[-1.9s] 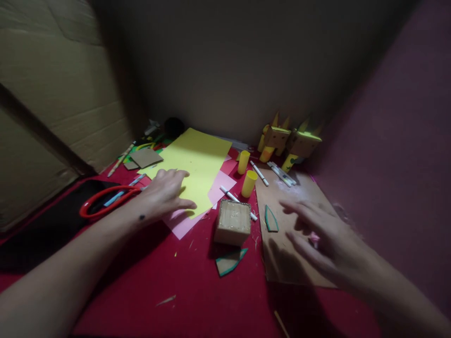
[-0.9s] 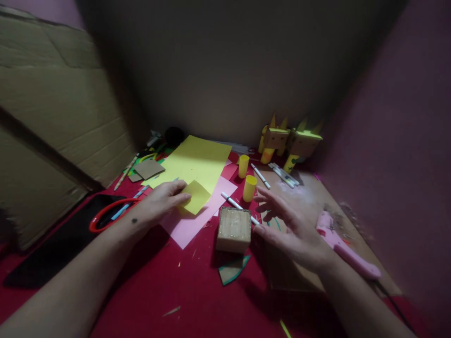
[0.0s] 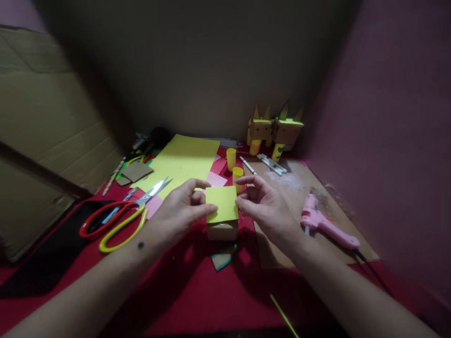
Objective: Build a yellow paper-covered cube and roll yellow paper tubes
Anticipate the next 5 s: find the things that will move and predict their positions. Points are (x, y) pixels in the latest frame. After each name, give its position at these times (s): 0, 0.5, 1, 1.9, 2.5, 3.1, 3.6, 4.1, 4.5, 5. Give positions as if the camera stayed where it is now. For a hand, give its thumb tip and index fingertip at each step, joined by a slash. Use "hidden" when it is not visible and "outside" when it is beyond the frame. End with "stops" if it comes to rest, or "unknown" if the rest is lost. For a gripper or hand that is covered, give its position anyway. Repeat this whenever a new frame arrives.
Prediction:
yellow paper square: (221, 204) (222, 209) (223, 211) (223, 213) (223, 214) (223, 214) (223, 214) (222, 215) stops
left hand: (219, 205)/(212, 188) (221, 203)/(213, 193) (222, 204)/(215, 196) (217, 236)/(219, 191) (219, 231)/(224, 198) (217, 233)/(216, 193) (219, 216)/(215, 199) (216, 210)/(214, 205) (218, 211)/(216, 208) (215, 209)/(214, 206)
right hand: (235, 204)/(235, 186) (238, 209)/(237, 192) (238, 212)/(236, 196) (232, 236)/(228, 190) (234, 233)/(227, 192) (233, 237)/(228, 190) (229, 216)/(224, 200) (231, 214)/(224, 195) (231, 214)/(223, 192) (237, 215)/(231, 185)

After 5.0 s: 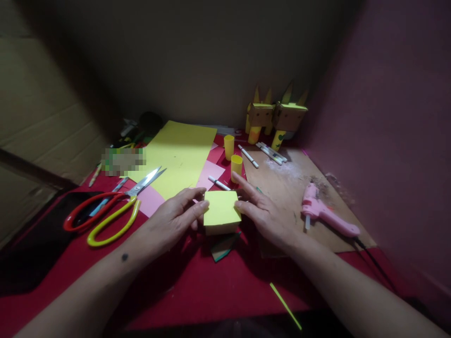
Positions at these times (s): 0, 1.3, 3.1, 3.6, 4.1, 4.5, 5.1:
small cardboard cube: (222, 219) (221, 223) (231, 229) (230, 228) (230, 228) (229, 228) (223, 215)
yellow paper square: (222, 207) (220, 211) (231, 214) (232, 214) (232, 213) (230, 215) (223, 206)
left hand: (213, 199)/(211, 196) (209, 192)/(206, 188) (236, 226)/(231, 190) (232, 244)/(237, 208) (231, 241)/(236, 209) (229, 238)/(233, 196) (221, 225)/(214, 184)

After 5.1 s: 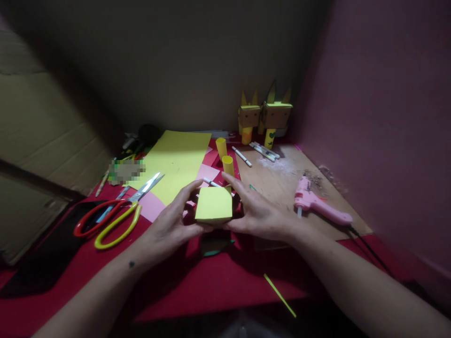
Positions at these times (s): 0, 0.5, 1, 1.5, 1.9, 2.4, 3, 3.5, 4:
yellow paper square: (214, 204) (216, 202) (212, 204) (210, 202) (213, 202) (217, 206) (218, 205) (217, 202) (208, 193)
left hand: (213, 222)/(206, 185) (202, 209)/(200, 191) (206, 196)/(210, 186) (214, 204)/(213, 187) (212, 205)/(215, 186) (220, 232)/(221, 191) (216, 232)/(221, 200) (213, 221)/(204, 185) (203, 206)/(197, 181)
right hand: (222, 227)/(217, 175) (238, 209)/(226, 184) (217, 200)/(206, 195) (217, 202)/(208, 199) (220, 206)/(206, 190) (210, 228)/(210, 185) (215, 234)/(212, 187) (228, 222)/(220, 176) (216, 225)/(219, 173)

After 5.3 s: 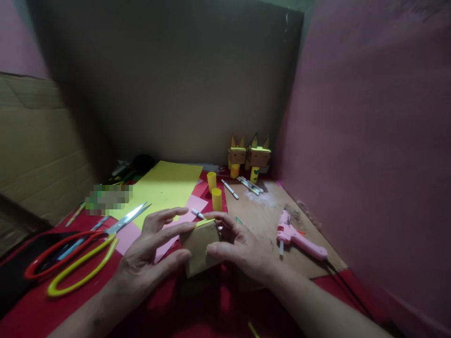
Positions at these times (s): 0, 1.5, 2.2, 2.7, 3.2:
small cardboard cube: (202, 247) (203, 237) (204, 231) (199, 235) (206, 237)
yellow paper square: (204, 223) (200, 215) (204, 212) (200, 225) (206, 238)
left hand: (183, 247)/(192, 227) (193, 237)/(201, 212) (190, 238)/(197, 210) (196, 250)/(189, 197) (202, 258)/(193, 205)
right hand: (204, 256)/(203, 219) (209, 245)/(210, 211) (210, 245)/(210, 214) (216, 240)/(224, 197) (214, 243)/(210, 213)

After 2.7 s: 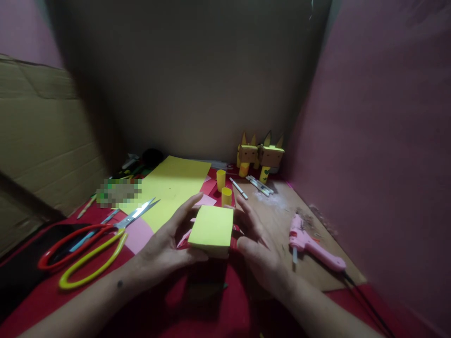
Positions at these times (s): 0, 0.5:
yellow paper square: (212, 226) (219, 241)
left hand: (208, 252)/(201, 195) (213, 261)/(206, 205)
right hand: (230, 245)/(238, 198) (228, 247)/(223, 214)

